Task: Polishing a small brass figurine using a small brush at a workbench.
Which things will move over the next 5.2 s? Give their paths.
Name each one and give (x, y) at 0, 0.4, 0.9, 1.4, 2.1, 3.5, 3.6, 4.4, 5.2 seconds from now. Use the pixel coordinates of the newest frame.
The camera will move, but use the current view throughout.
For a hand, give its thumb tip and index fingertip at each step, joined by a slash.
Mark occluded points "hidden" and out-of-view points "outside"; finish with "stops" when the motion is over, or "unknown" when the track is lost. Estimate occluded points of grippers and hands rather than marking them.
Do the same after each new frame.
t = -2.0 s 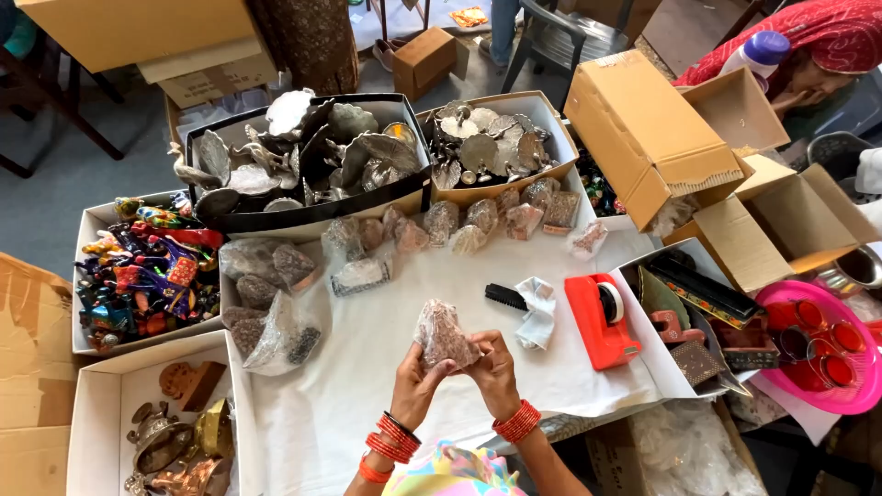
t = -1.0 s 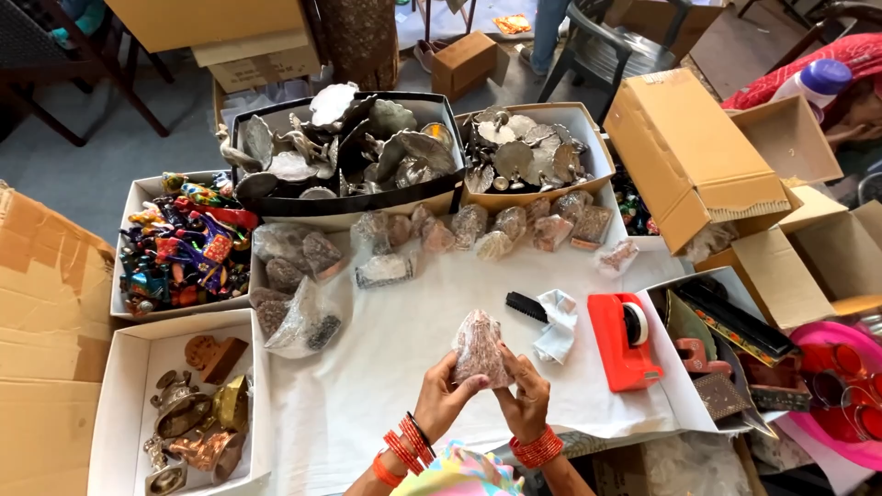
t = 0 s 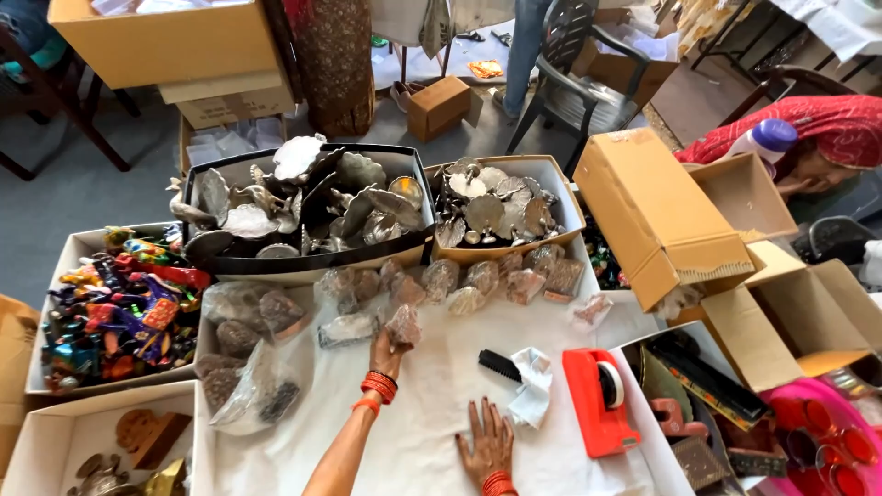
plastic-wrapped reddish figurine: (402, 325) (432, 309) (431, 312) (429, 305) stops
small pale blue cloth: (529, 386) (529, 386) (529, 386) (529, 386) (529, 386) (529, 386) (526, 376) (526, 450) (525, 457)
left hand: (411, 343)/(397, 328) (427, 316)/(428, 309) (415, 321)/(419, 304) (421, 317)/(427, 309) (404, 348)/(404, 332) (274, 471)/(278, 457) (265, 464)/(268, 451) outside outside
right hand: (458, 433)/(474, 399) (456, 431)/(471, 397) (454, 428)/(469, 394) (453, 430)/(467, 396) (453, 430)/(468, 397) (515, 417)/(541, 390) (515, 403)/(544, 372) (535, 472)/(534, 449) (535, 475)/(536, 455)

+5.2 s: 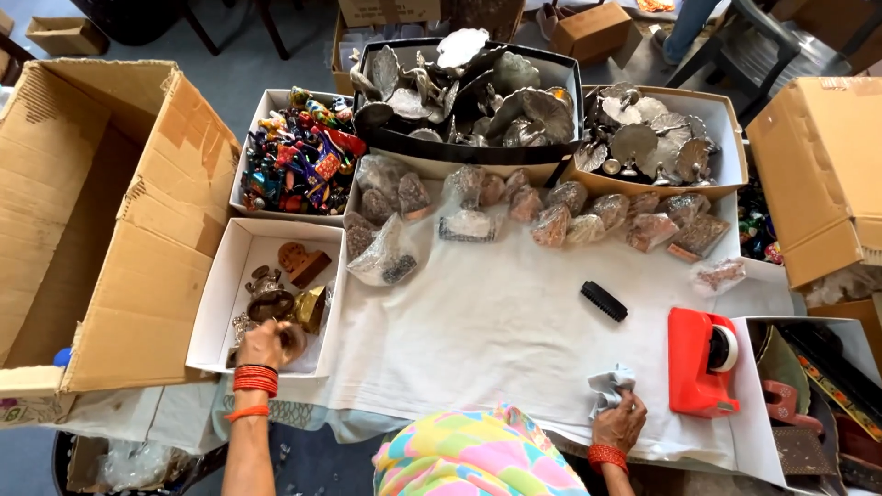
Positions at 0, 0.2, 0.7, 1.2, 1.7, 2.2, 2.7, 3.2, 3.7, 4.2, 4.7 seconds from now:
small black brush: (604, 300) (604, 300) (604, 300) (604, 300) (596, 308) (597, 320) (521, 328) (496, 293) (489, 286) (499, 296) (507, 317)
small copper-toned brass figurine: (285, 338) (273, 333) (453, 319) (549, 315) (548, 325) (525, 313) (509, 308) stops
left hand: (276, 336)/(278, 332) (258, 330)/(254, 324) (452, 310)/(461, 298) (532, 331)/(540, 329) (543, 347)/(522, 291) (511, 342)/(505, 294) (498, 338)/(482, 305) (491, 334)/(490, 325) stops
right hand: (614, 406)/(621, 390) (614, 407)/(620, 388) (626, 404)/(622, 380) (620, 323)/(633, 300) (602, 312)/(603, 296) (601, 326)/(612, 314) (526, 343)/(529, 324) (503, 303)/(503, 287) (501, 301)/(497, 280) (508, 318)/(504, 293) (515, 349)/(510, 322)

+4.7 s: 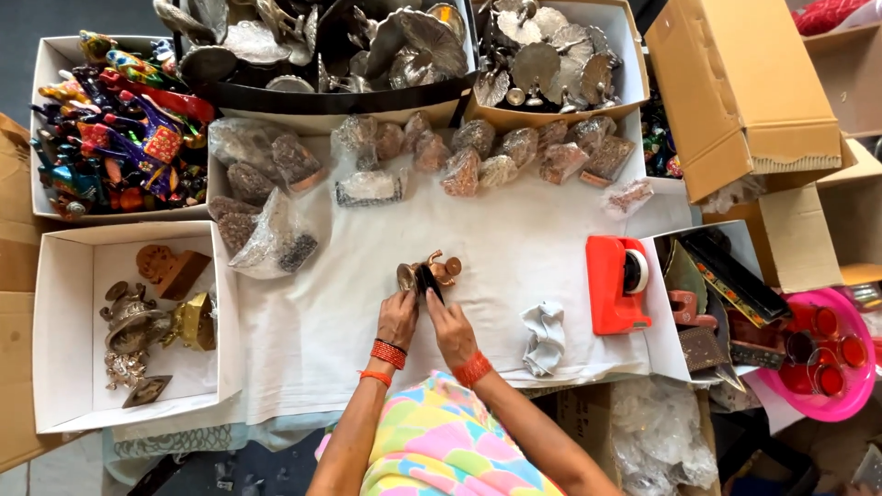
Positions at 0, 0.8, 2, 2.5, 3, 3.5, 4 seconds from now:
small black brush: (429, 284) (432, 246) (443, 261) (449, 286) (448, 279) (456, 252) (459, 250)
left hand: (412, 305)/(414, 290) (405, 303)/(411, 288) (416, 277)/(412, 279) (416, 278)/(411, 278) (415, 278)/(411, 280) (416, 279)/(410, 278) (417, 279)/(407, 274)
right hand: (441, 317)/(431, 290) (441, 268)/(432, 241) (454, 288)/(446, 260) (457, 316)/(452, 288) (456, 311)/(450, 286) (463, 271)/(460, 247) (467, 273)/(462, 245)

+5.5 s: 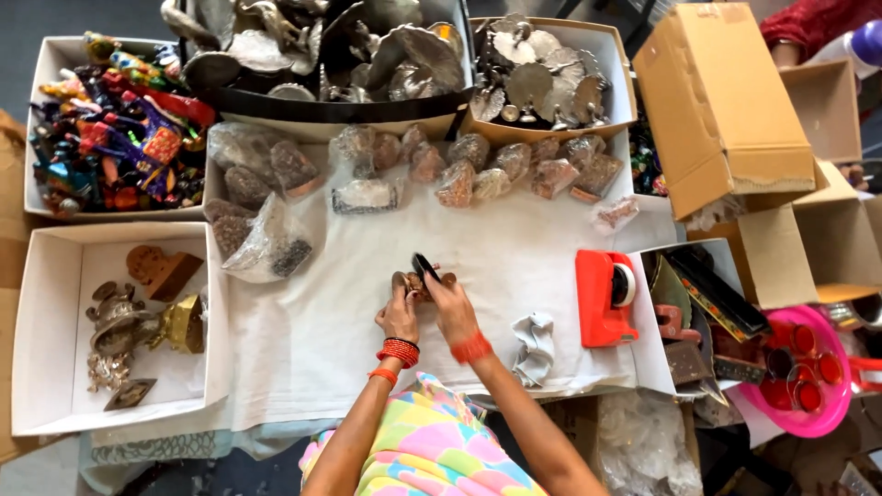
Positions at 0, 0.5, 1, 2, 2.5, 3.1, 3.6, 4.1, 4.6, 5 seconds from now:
small black brush: (426, 273) (409, 269) (418, 278) (418, 292) (407, 271) (445, 300) (417, 271) (431, 290) (434, 296) (414, 269)
left hand: (411, 292)/(407, 285) (410, 308)/(406, 295) (408, 314)/(411, 296) (406, 314)/(410, 294) (409, 312)/(411, 302) (401, 280)/(410, 296) (400, 271)/(410, 289) (401, 270)/(413, 294) (401, 270)/(414, 292) (400, 279)/(413, 294)
right hand: (441, 299)/(427, 272) (420, 282)/(412, 266) (425, 303)/(413, 281) (433, 319)/(420, 294) (423, 285)/(407, 264) (453, 326)/(449, 302) (432, 292)/(420, 264) (446, 317)/(436, 291) (446, 323)/(437, 298) (421, 286)/(415, 265)

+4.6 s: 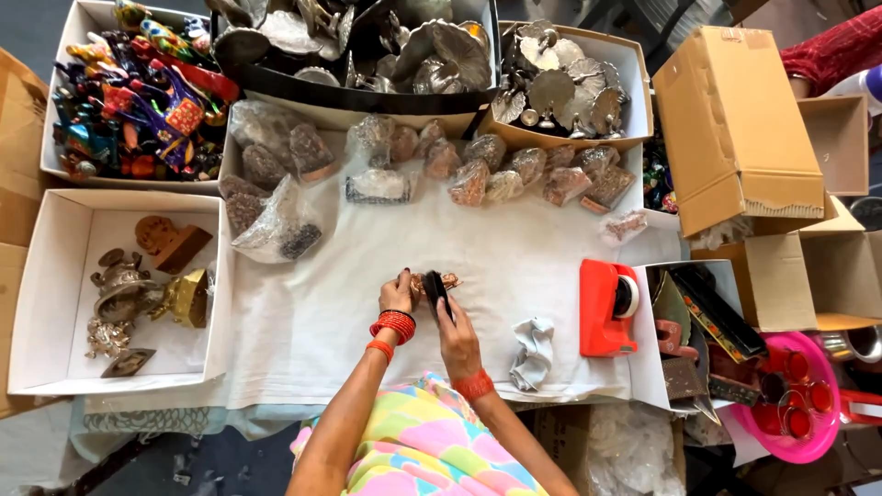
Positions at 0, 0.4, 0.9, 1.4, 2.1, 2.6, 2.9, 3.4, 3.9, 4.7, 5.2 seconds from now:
small black brush: (437, 295) (419, 266) (439, 272) (447, 295) (444, 289) (459, 291) (447, 271) (464, 301) (463, 310) (455, 289) (453, 298)
small copper-toned brass figurine: (429, 284) (418, 289) (446, 280) (448, 283) (451, 282) (447, 285) (441, 290) (449, 286) stops
left hand: (406, 267)/(416, 290) (403, 276)/(414, 291) (424, 280)/(433, 283) (433, 293)/(436, 291) (438, 301)/(439, 292) (438, 300)/(439, 292) (443, 309)/(436, 298) stops
right hand: (447, 323)/(441, 298) (425, 284)/(421, 263) (446, 296)/(438, 270) (459, 325)/(451, 300) (461, 314)/(454, 287) (467, 320)/(465, 295) (466, 287)/(458, 264) (472, 327)/(472, 303) (470, 334)/(470, 311) (465, 318)/(457, 292) (464, 326)/(455, 301)

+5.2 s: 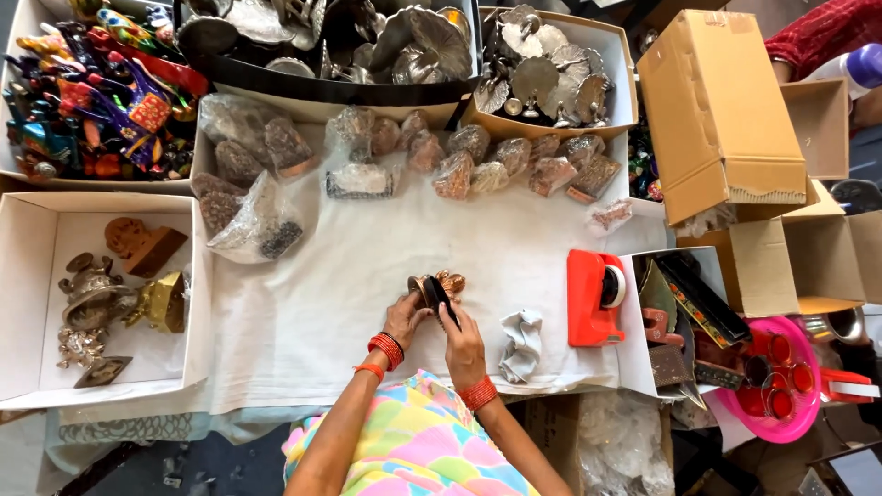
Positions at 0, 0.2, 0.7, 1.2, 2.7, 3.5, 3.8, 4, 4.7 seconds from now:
small black brush: (438, 299) (431, 276) (448, 314) (420, 265) (412, 271) (408, 257) (411, 266) (419, 279) (416, 279)
small copper-toned brass figurine: (437, 285) (432, 286) (441, 288) (421, 259) (427, 264) stops
left hand: (430, 308)/(424, 296) (429, 308)/(423, 295) (427, 282)/(431, 299) (402, 262)/(411, 269) (402, 279)/(408, 283) (404, 277)/(410, 282) stops
right hand: (451, 326)/(441, 302) (450, 300)/(438, 273) (458, 343)/(452, 321) (429, 296)/(426, 274) (432, 299)/(416, 267) (418, 285)/(408, 256) (429, 296)/(415, 263) (440, 316)/(423, 281) (434, 314)/(419, 281)

